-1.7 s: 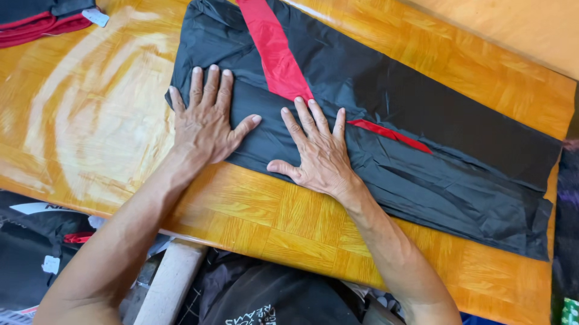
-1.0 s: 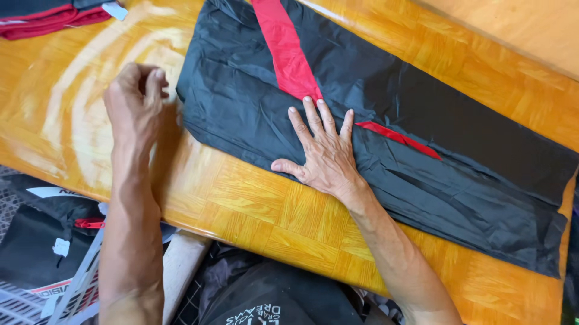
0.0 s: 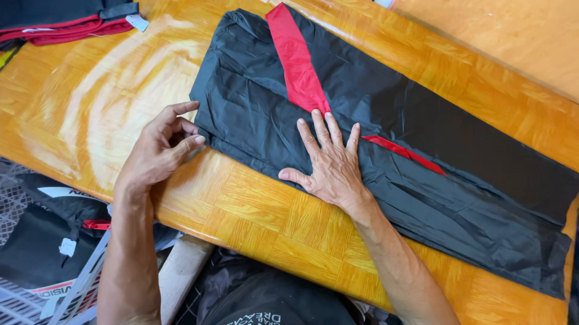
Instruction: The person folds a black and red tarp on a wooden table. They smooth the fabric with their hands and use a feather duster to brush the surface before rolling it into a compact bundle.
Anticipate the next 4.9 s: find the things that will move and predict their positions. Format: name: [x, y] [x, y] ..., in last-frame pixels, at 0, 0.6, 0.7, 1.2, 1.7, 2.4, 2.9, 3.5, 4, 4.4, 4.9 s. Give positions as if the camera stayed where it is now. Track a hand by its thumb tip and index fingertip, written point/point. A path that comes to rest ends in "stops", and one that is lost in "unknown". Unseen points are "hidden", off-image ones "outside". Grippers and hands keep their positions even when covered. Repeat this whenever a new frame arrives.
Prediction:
black and red tarp fabric: [364, 137] [364, 136] [366, 136] [369, 138] [377, 133] [374, 135] [371, 138] [386, 139] [388, 142] [378, 139] [378, 139]
left hand: [202, 143]/[199, 106] [271, 137]/[278, 105] [303, 158]/[310, 120] [300, 145]/[292, 100] [362, 165]/[365, 120] [372, 187]/[381, 147] [374, 188]/[383, 147] stops
right hand: [280, 177]/[300, 123] [280, 178]/[300, 123] [281, 179]/[301, 124] [306, 170]/[324, 128] [342, 174]/[358, 140] [363, 172]/[385, 143] [440, 204]/[474, 184] [451, 229]/[490, 200] [539, 262]/[565, 241] [577, 291]/[576, 293] [569, 283]/outside

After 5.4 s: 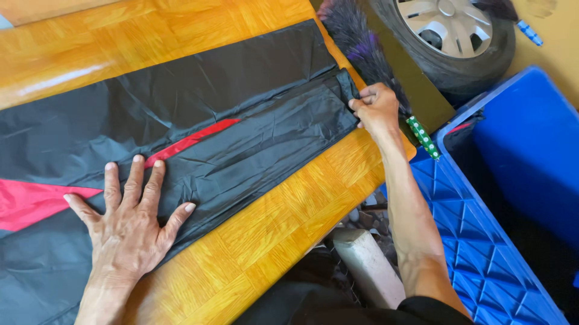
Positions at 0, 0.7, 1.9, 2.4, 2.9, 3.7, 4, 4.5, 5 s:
right hand: [351, 101]/[359, 96] [359, 104]/[370, 90] [307, 106]/[326, 72] [347, 68]/[345, 67] [343, 71]/[342, 70] [224, 217]/[207, 153] [229, 194]/[227, 135] [254, 166]/[262, 111] [304, 103]/[324, 70]

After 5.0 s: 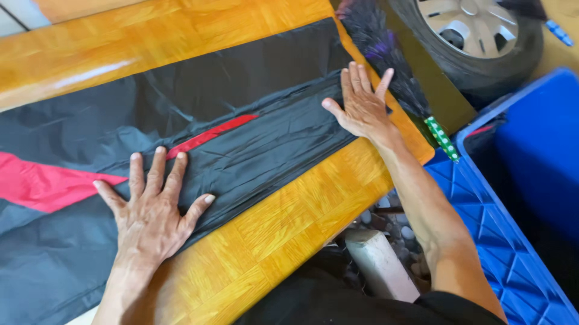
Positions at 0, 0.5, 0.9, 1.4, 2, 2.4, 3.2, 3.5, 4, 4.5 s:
black and red tarp fabric: [170, 153] [169, 154] [158, 159] [155, 164] [157, 161] [160, 160] [164, 159] [176, 150] [170, 152] [160, 157]
left hand: [210, 196]/[182, 153] [218, 204]/[181, 153] [181, 204]/[132, 166] [77, 244]/outside [83, 242]/outside [175, 204]/[110, 172] [142, 215]/[54, 189] [233, 201]/[210, 155] [242, 216]/[208, 156] [235, 216]/[201, 164]
right hand: [322, 100]/[343, 68] [204, 192]/[190, 145] [217, 176]/[199, 138] [215, 187]/[197, 139] [218, 197]/[195, 140] [215, 195]/[199, 138] [218, 197]/[203, 137] [223, 194]/[210, 136] [284, 137]/[288, 90] [255, 171]/[245, 125]

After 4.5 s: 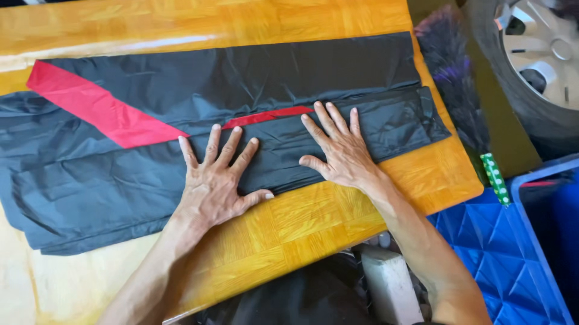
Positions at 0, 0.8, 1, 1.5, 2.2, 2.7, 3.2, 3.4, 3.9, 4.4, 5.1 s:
black and red tarp fabric: [223, 125] [232, 125] [233, 126] [234, 125] [233, 157] [231, 165] [231, 167] [228, 168] [247, 167] [249, 163] [232, 167]
left hand: [272, 195]/[256, 141] [271, 203]/[251, 144] [271, 203]/[251, 142] [270, 204]/[251, 144] [268, 199]/[256, 158] [270, 196]/[245, 209] [274, 216]/[244, 210] [261, 212]/[251, 150] [268, 215]/[264, 162] [273, 178]/[262, 135] [273, 181]/[262, 136]
right hand: [299, 161]/[302, 116] [240, 59]/[233, 41] [245, 53]/[238, 43] [245, 58]/[239, 43] [282, 162]/[271, 165] [276, 172]/[269, 179] [273, 180]/[275, 186] [272, 188]/[278, 188] [261, 160]/[259, 124] [267, 156]/[268, 120] [380, 110]/[395, 86]

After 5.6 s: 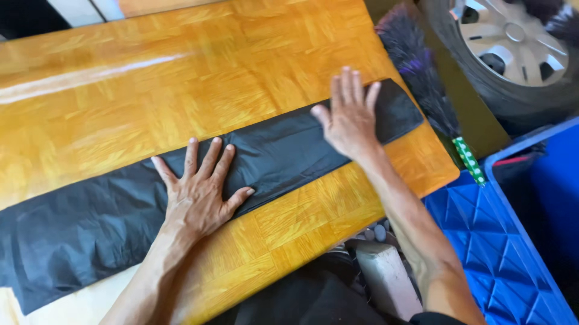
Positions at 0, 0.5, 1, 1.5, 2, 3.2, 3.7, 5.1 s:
black and red tarp fabric: [208, 185] [206, 181] [204, 180] [204, 182] [211, 185] [208, 182] [204, 184] [206, 138]
left hand: [251, 188]/[232, 146] [250, 190]/[230, 146] [254, 194]/[230, 146] [253, 195]/[231, 146] [254, 194]/[230, 145] [169, 196]/[141, 166] [150, 208]/[106, 175] [100, 154]/[62, 129]
right hand: [314, 108]/[335, 79] [285, 138]/[294, 102] [308, 113]/[331, 79] [352, 117]/[364, 85] [251, 156]/[249, 115] [179, 215]/[159, 173] [181, 233]/[158, 171] [130, 194]/[112, 127]

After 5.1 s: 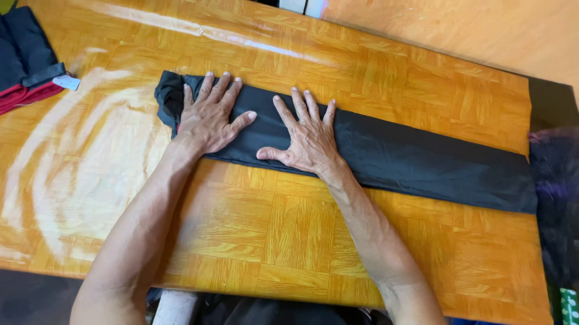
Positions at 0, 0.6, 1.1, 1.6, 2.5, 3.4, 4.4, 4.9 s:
left hand: [255, 113]/[238, 79] [236, 99]/[213, 67] [219, 92]/[217, 70] [180, 76]/[149, 65] [180, 143]/[181, 137] [182, 146]/[176, 130] [231, 96]/[212, 75] [224, 92]/[207, 70]
right hand: [257, 155]/[276, 98] [257, 156]/[274, 97] [215, 151]/[221, 93] [216, 150]/[220, 93] [214, 150]/[221, 90] [214, 162]/[215, 94] [214, 154]/[226, 94] [217, 149]/[228, 91]

